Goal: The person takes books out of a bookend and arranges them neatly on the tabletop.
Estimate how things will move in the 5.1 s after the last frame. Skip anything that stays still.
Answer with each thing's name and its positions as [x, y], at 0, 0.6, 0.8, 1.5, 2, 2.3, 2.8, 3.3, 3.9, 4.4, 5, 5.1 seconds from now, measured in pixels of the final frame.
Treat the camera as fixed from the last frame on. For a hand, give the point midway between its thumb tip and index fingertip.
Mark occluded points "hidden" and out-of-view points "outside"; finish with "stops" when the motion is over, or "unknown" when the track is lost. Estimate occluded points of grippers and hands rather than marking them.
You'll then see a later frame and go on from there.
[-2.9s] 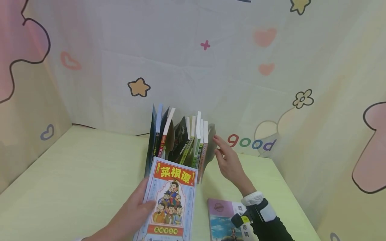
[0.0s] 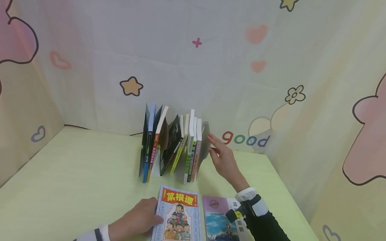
blue book with cartoon rabbit: [147, 142] [147, 142] [147, 142] [147, 142] [147, 142] [147, 142] [147, 142] [149, 142] [148, 142] [147, 141] [140, 145] [139, 146]
left hand: [167, 209] [165, 209] [164, 209] [165, 211] [158, 181] [151, 156] [160, 125] [163, 118] [161, 123] [157, 131] [142, 147] [140, 147]

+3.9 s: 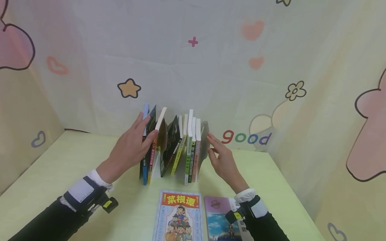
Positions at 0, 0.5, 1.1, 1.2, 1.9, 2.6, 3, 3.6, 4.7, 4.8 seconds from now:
blue book with cartoon rabbit: [147, 143] [145, 143] [139, 147] [137, 148] [125, 161] [95, 182] [85, 198] [117, 203] [158, 205] [160, 205]
left hand: [159, 124] [155, 132] [140, 148] [137, 149] [119, 157] [75, 170] [58, 176] [89, 166] [138, 159] [140, 159]
right hand: [209, 142] [209, 142] [209, 142] [209, 142] [209, 142] [209, 142] [209, 142] [209, 142] [199, 169] [197, 171]

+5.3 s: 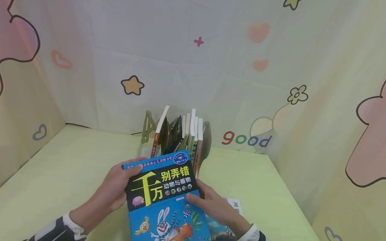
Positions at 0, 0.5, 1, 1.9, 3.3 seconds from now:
blue book with cartoon rabbit: [165, 207] [166, 212] [167, 214] [158, 206] [141, 212]
left hand: [151, 158] [156, 160] [156, 160] [124, 175] [130, 190]
right hand: [188, 181] [185, 192] [187, 193] [180, 191] [166, 198]

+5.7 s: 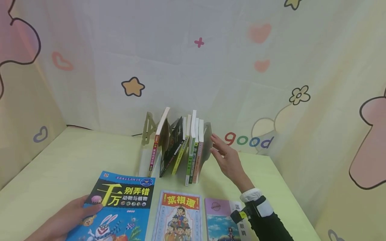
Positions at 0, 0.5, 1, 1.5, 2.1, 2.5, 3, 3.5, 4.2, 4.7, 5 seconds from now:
blue book with cartoon rabbit: hidden [113, 216] [113, 218] [112, 219] [116, 218] [111, 226] stops

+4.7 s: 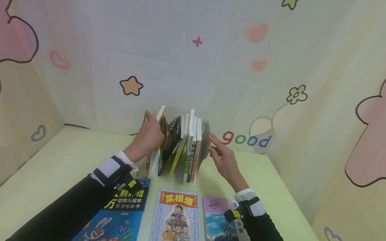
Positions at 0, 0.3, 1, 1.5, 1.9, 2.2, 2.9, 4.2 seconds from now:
yellow book with pink title panel: [154, 141] [152, 141] [152, 139] [151, 131] [141, 126] [126, 126] [114, 166] [149, 196]
left hand: [163, 127] [161, 128] [157, 130] [153, 123] [138, 120] [118, 118] [100, 143] [134, 163]

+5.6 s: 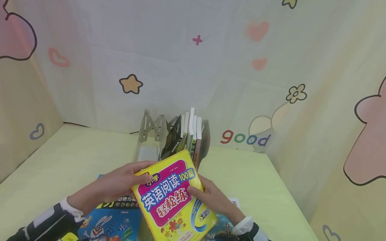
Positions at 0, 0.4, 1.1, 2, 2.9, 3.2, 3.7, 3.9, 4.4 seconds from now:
yellow book with pink title panel: [175, 200] [177, 202] [183, 203] [169, 193] [153, 204] [150, 207] [149, 209] [148, 210] [140, 207]
left hand: [162, 167] [165, 167] [157, 166] [129, 162] [143, 178] [142, 181] [142, 188] [141, 187] [132, 184]
right hand: [189, 180] [189, 184] [198, 183] [194, 175] [178, 184] [175, 186] [172, 188] [173, 188] [188, 173]

